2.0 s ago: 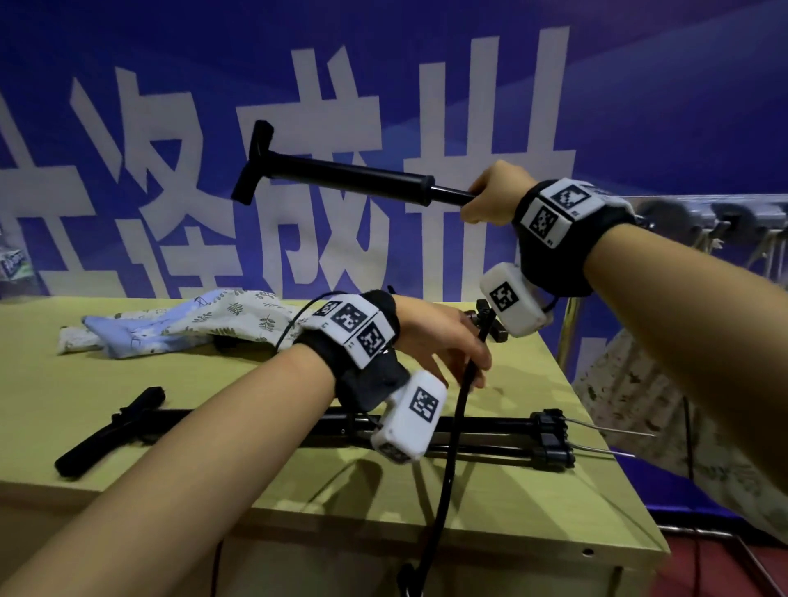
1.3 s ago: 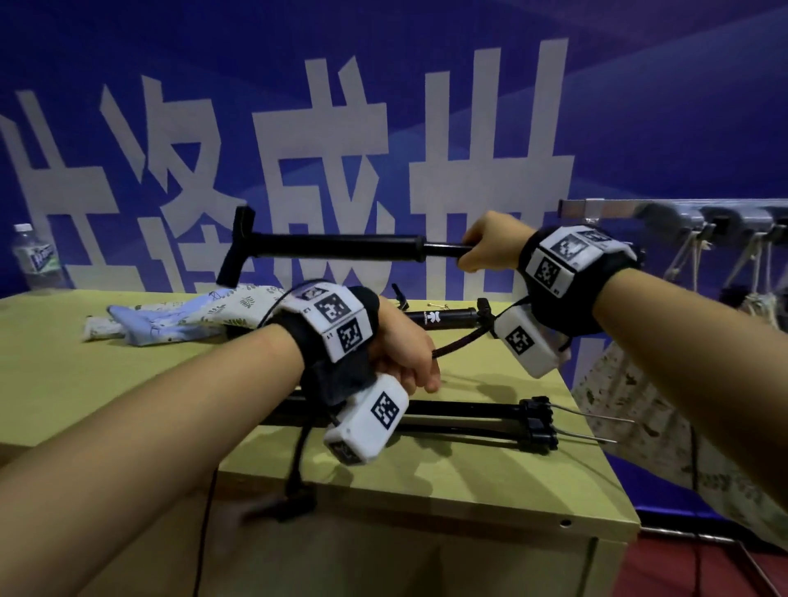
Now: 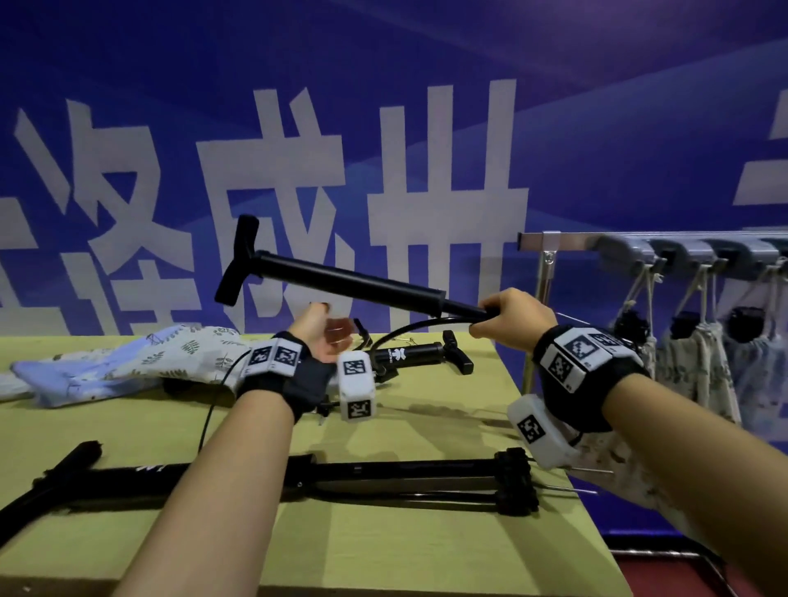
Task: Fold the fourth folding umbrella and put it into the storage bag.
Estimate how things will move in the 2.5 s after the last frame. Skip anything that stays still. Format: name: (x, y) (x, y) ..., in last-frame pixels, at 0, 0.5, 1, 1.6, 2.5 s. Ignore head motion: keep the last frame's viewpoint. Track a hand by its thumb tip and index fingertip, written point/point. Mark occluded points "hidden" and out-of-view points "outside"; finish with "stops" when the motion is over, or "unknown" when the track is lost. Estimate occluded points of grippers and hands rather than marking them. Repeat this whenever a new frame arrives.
black hand air pump with hose: (419, 299) (403, 286) (407, 297) (407, 327) (384, 334)
left hand: (328, 308)/(350, 326) (366, 309)/(384, 315) (335, 280)/(340, 284) (322, 311)/(323, 323) (317, 316)/(316, 323)
right hand: (466, 327)/(471, 326) (450, 319)/(456, 317) (458, 326)/(466, 324) (463, 336)/(452, 319) (549, 352)/(547, 355)

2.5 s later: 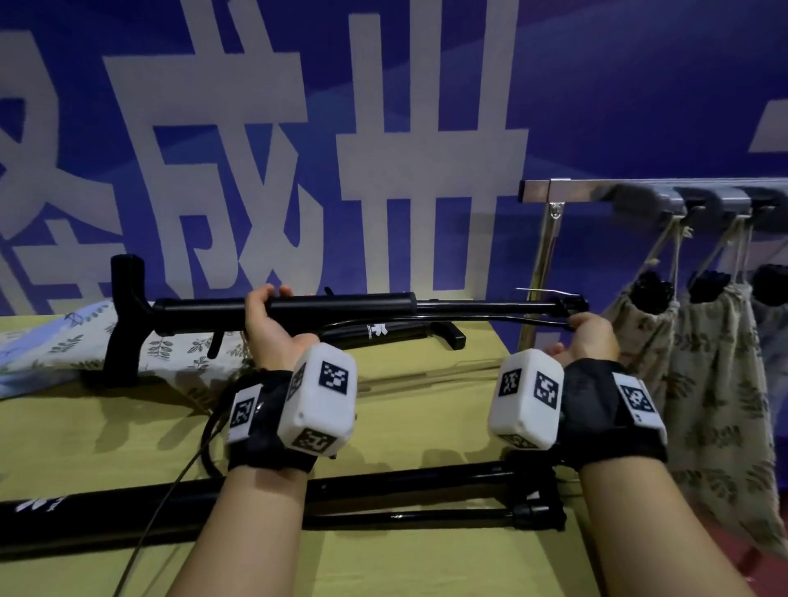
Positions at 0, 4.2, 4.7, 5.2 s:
black hand air pump with hose: (363, 306) hidden hidden (396, 316)

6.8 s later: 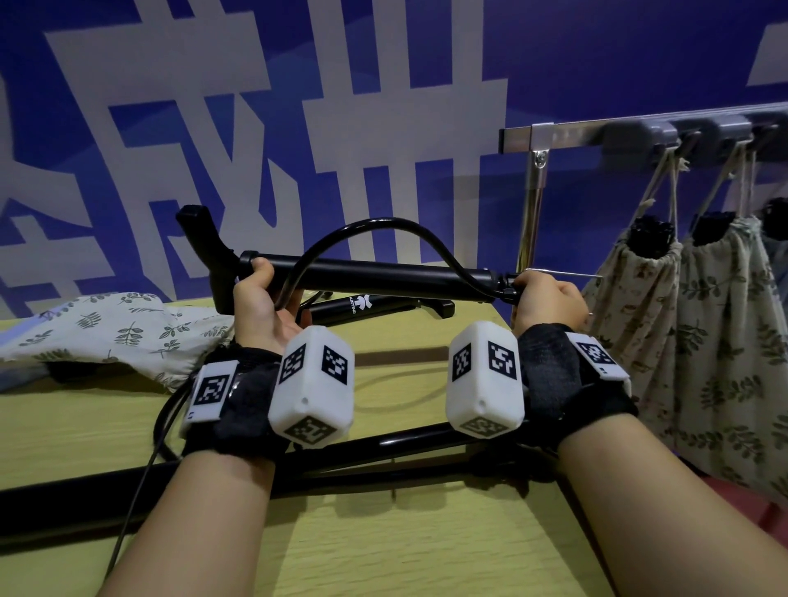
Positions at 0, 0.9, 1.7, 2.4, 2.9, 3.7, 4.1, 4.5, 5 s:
black hand air pump with hose: (379, 278) (399, 289) (424, 303) (445, 303) (468, 296) (440, 358) (447, 360) (459, 358) (460, 359)
left hand: (278, 262)/(275, 268) (269, 261)/(286, 264) (317, 267)/(328, 264) (347, 285)/(360, 267) (282, 271)/(293, 270) (268, 279)/(271, 270) (298, 317)/(303, 304) (304, 340)/(326, 323) (319, 347)/(333, 334)
right hand: (515, 276)/(528, 277) (517, 298)/(519, 290) (498, 286)/(506, 272) (439, 337)/(419, 298) (453, 327)/(451, 283) (401, 327)/(397, 333) (399, 348)/(405, 349) (409, 350)/(409, 347) (411, 351)/(410, 350)

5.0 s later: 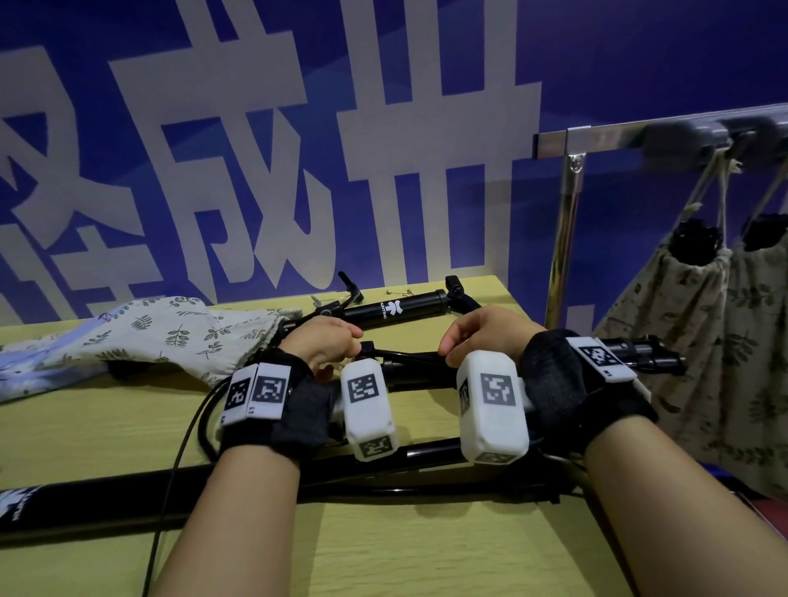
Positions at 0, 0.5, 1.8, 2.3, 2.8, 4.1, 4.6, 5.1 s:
black hand air pump with hose: (492, 367) (495, 368) (460, 358) (464, 354) (479, 354) (521, 365) (531, 365) (523, 364)
thin wire twist tie: hidden hidden (374, 289) (374, 289) (394, 261) (378, 287) (376, 290) (370, 304)
left hand: (352, 352)/(366, 339) (351, 357)/(357, 354) (333, 332)/(344, 330) (337, 325)/(343, 325) (334, 325)/(325, 304) (343, 299)/(334, 308) (311, 295)/(316, 311) (323, 298)/(325, 310)

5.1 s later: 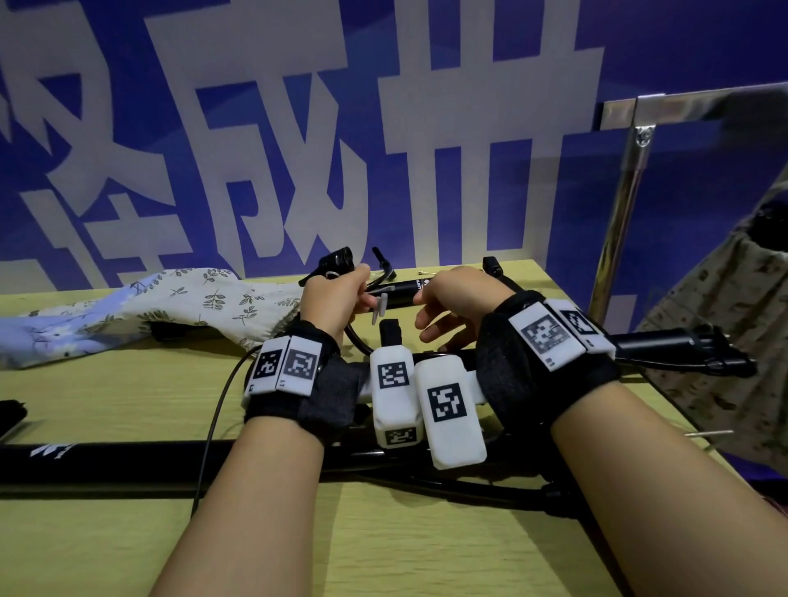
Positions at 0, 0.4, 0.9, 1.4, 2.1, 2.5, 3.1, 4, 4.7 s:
black hand air pump with hose: (579, 351) (577, 352) (588, 363) (592, 369) (599, 372) (601, 372) (596, 372) (575, 365) (541, 364)
thin wire twist tie: (419, 280) (413, 291) (405, 306) (439, 345) hidden hidden hidden (346, 278) hidden
left hand: (364, 273)/(367, 285) (383, 295)/(369, 279) (395, 293)/(391, 278) (406, 298)/(401, 282) (395, 294)/(382, 274) (391, 298)/(380, 276) (399, 303)/(384, 276) (327, 277)/(343, 264) (309, 261)/(314, 262)
right hand: (427, 293)/(413, 303) (426, 296)/(413, 307) (416, 317)/(412, 327) (418, 318)/(415, 327) (405, 308)/(399, 320) (389, 307)/(395, 326) (394, 304)/(403, 331) (403, 336)/(409, 339) (407, 361)/(413, 350)

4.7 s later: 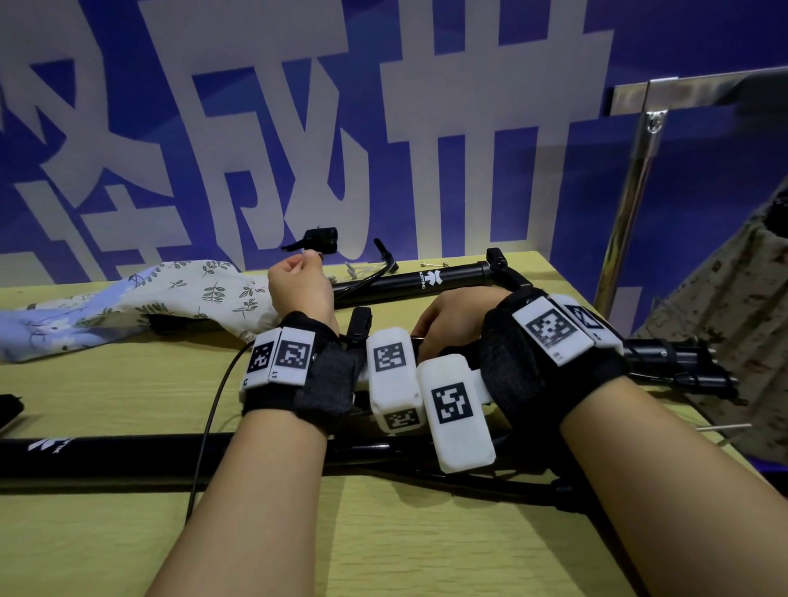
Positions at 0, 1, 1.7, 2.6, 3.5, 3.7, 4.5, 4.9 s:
white leaf-print drawstring bag: (201, 293) (201, 293) (201, 293) (201, 293) (201, 293) (201, 288) (197, 291) (201, 266)
left hand: (311, 252)/(315, 253) (360, 265)/(358, 251) (363, 272)/(384, 265) (369, 315)/(399, 297) (287, 280)/(294, 288) (292, 309)/(291, 316) (289, 296)/(271, 285) (274, 234)/(263, 191)
right hand: (412, 354)/(417, 343) (412, 354)/(417, 340) (418, 348)/(428, 342) (414, 357)/(411, 301) (407, 362)/(410, 330) (408, 363)/(410, 332) (407, 361)/(409, 328) (406, 343)/(409, 315)

